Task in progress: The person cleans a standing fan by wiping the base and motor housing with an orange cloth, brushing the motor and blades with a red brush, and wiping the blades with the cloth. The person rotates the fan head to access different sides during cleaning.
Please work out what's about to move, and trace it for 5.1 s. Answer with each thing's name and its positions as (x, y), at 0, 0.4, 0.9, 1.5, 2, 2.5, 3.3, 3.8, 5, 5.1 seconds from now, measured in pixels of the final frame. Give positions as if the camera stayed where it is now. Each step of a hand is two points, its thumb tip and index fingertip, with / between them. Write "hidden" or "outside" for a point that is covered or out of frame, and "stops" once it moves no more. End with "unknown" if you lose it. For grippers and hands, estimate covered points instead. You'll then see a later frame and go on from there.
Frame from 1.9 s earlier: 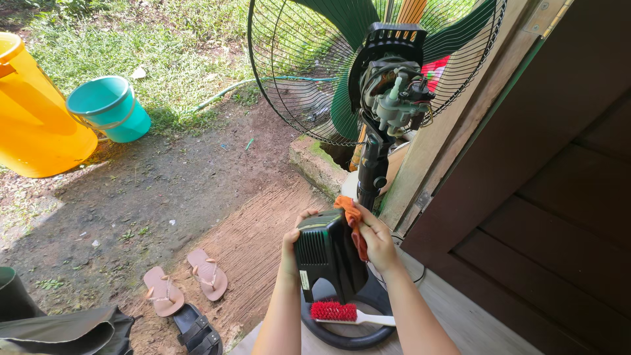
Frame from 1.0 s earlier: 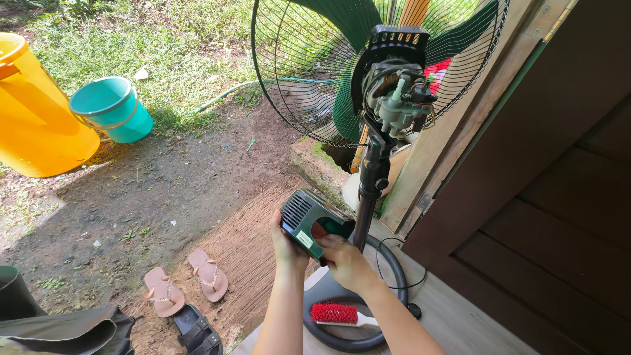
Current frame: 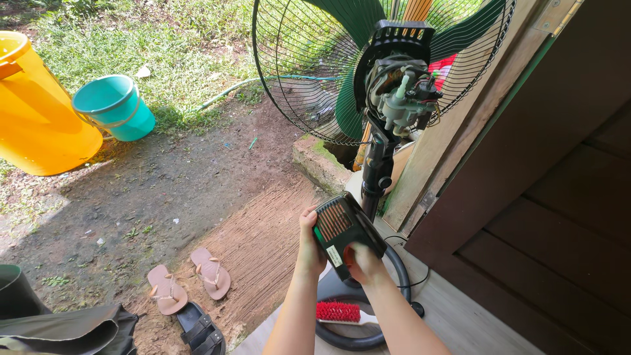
black plastic motor cover: (346, 230) (349, 233) (311, 223) (309, 223) (335, 225) (348, 236) (348, 235) (311, 225) (298, 221) (301, 213)
orange cloth: (348, 255) (349, 255) (346, 251) (339, 223) (326, 269) (341, 275) (354, 287) (348, 230) (335, 239) (319, 227)
left hand: (310, 215)/(317, 209) (313, 215)/(326, 210) (266, 216)/(293, 204) (269, 216)/(302, 207) (307, 219)/(320, 213) (328, 222)/(328, 217) (336, 222)/(321, 214) (287, 210)/(283, 219) (298, 215)/(262, 205) (301, 216)/(270, 204)
right hand: (344, 239)/(334, 232) (353, 227)/(345, 222) (356, 254)/(342, 245) (351, 240)/(344, 229) (333, 247)/(327, 238) (336, 231)/(334, 223) (331, 244)/(330, 230) (361, 233)/(351, 228) (347, 239)/(336, 225) (327, 244)/(319, 226)

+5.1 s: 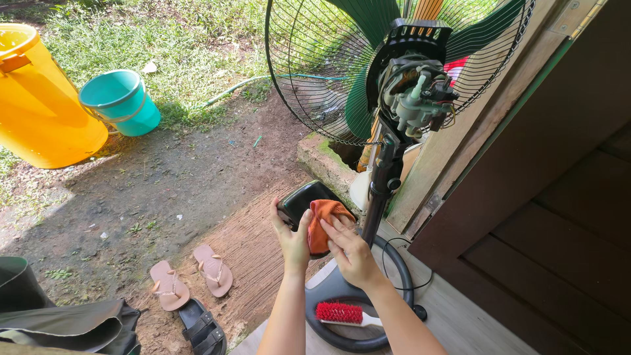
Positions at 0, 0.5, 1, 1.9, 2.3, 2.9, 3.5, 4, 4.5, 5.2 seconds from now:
black plastic motor cover: (308, 209) (344, 242) (427, 267) (469, 321) (475, 324) stops
orange cloth: (326, 223) (384, 249) (440, 232) (465, 272) (474, 286) (317, 264) (316, 281) (339, 297) stops
red brush with white handle: (350, 316) (350, 316) (350, 316) (350, 316) (350, 316) (350, 316) (354, 311) (369, 218) (383, 151) (466, 76)
left hand: (308, 212)/(277, 199) (342, 251)/(328, 201) (419, 299)/(418, 227) (408, 270)/(405, 240) (390, 264)/(387, 239) (313, 262)/(315, 248) (316, 276)/(310, 266) (343, 237)/(329, 220) (371, 166)/(362, 143) (394, 143)/(378, 104)
right hand: (334, 241)/(326, 222) (391, 238)/(377, 226) (434, 309)/(422, 229) (464, 336)/(485, 299) (474, 283)/(468, 276) (368, 287)/(364, 280) (384, 315)/(382, 310) (403, 259)/(402, 240) (420, 197)/(431, 194) (486, 146)/(466, 164)

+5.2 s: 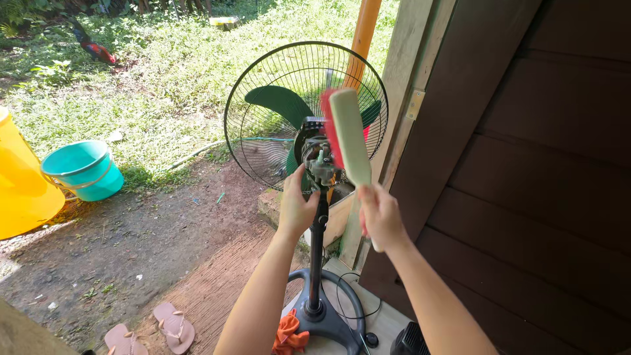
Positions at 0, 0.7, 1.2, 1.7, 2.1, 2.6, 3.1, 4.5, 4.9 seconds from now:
red brush with white handle: (350, 148) (357, 111) (395, 160) (304, 125) (380, 130) (368, 172) (361, 182) (343, 202) (335, 195)
left hand: (315, 194)/(301, 167) (322, 169)/(304, 160) (316, 170)/(296, 163) (316, 169)/(293, 169) (319, 168)/(303, 173) (315, 170)/(307, 173) stops
right hand: (365, 191)/(361, 204) (385, 147)/(388, 127) (418, 172)/(424, 157) (333, 140)/(339, 116) (405, 149)/(412, 135) (383, 197)/(387, 187) (372, 210)/(375, 199) (356, 239)/(361, 222) (353, 235)/(356, 223)

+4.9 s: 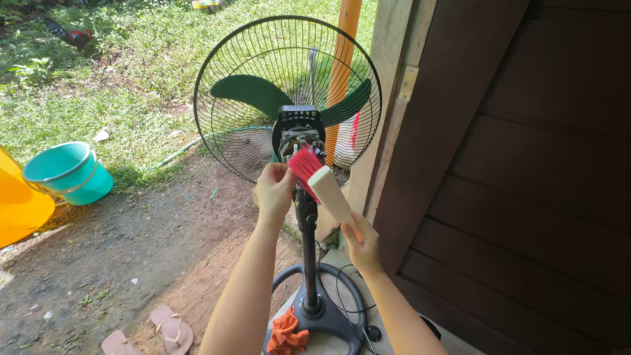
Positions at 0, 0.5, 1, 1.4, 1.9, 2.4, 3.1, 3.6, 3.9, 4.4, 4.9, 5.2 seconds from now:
red brush with white handle: (325, 189) (332, 194) (334, 197) (336, 191) (342, 212) (325, 214) (329, 202) (335, 211) (341, 193) (343, 245) (266, 214) (275, 202)
standing fan with green blades: (300, 142) (301, 143) (301, 143) (299, 141) (300, 142) (300, 144) (302, 144) (298, 146) (302, 148) (304, 146) (304, 146) (311, 152)
left hand: (295, 163)/(292, 168) (298, 165)/(291, 176) (298, 164)/(290, 177) (298, 163)/(291, 176) (297, 163)/(290, 177) (298, 164)/(291, 178) (298, 162)/(290, 177) (298, 165)/(289, 180) (299, 169)/(290, 184) (296, 254)/(293, 264) (270, 227)/(273, 225) (273, 220)/(281, 224)
right hand: (346, 230)/(349, 217) (355, 234)/(360, 220) (351, 238)/(356, 223) (349, 229)/(353, 218) (353, 248)/(360, 236) (346, 247)/(350, 235) (350, 231)/(347, 223) (357, 242)/(350, 239) (358, 229)/(352, 236) (364, 288)/(366, 265) (297, 251)/(297, 234) (303, 217)/(318, 195)

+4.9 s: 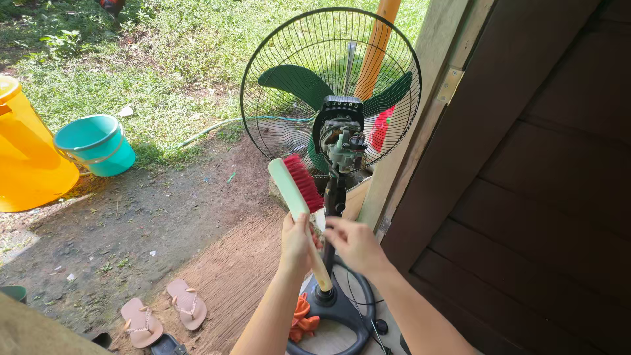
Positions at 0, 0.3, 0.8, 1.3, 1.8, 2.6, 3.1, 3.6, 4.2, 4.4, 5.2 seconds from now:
red brush with white handle: (299, 197) (311, 186) (316, 181) (321, 178) (324, 181) (310, 191) (300, 129) (307, 113) (322, 119) (311, 132) (282, 168)
left hand: (303, 210)/(305, 208) (308, 202)/(315, 208) (312, 197)/(321, 204) (320, 184)/(328, 193) (324, 191)/(333, 197) (311, 227)/(294, 199) (303, 163)/(286, 144) (300, 149)/(285, 126) (304, 149)/(298, 122) (298, 166)/(286, 138) (285, 191)/(270, 176)
right hand: (329, 235)/(329, 218) (330, 204)/(345, 185) (328, 205)/(346, 187) (343, 195)/(338, 213) (338, 203)/(345, 195) (324, 204)/(349, 185) stops

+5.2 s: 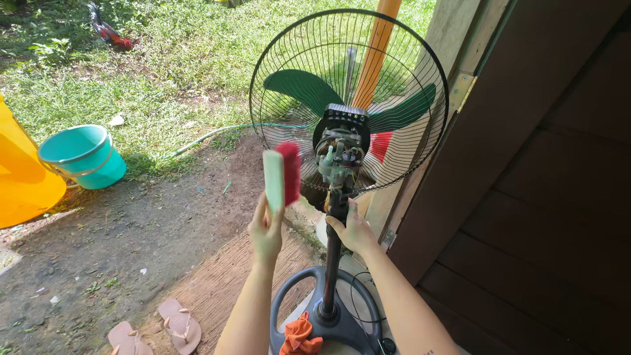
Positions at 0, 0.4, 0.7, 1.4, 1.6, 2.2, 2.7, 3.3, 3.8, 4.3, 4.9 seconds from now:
red brush with white handle: (279, 181) (307, 191) (274, 200) (310, 175) (312, 176) (292, 179) (302, 176) (303, 171) (300, 190) (308, 125) (289, 232)
left hand: (282, 206)/(267, 190) (309, 213)/(292, 196) (281, 221)/(266, 208) (311, 200)/(295, 180) (313, 206)/(298, 185) (296, 206)/(281, 189) (305, 205)/(289, 187) (305, 203)/(287, 182) (303, 218)/(284, 198) (308, 166)/(285, 141) (294, 256)/(281, 247)
right hand: (328, 219)/(349, 198) (329, 221)/(347, 202) (327, 223)/(348, 202) (319, 174)/(353, 139) (325, 171)/(356, 134) (358, 171)/(374, 129) (329, 201)/(346, 176) (329, 195)/(339, 187) (328, 199)/(342, 196) (331, 198)/(341, 193) (334, 208)/(353, 191)

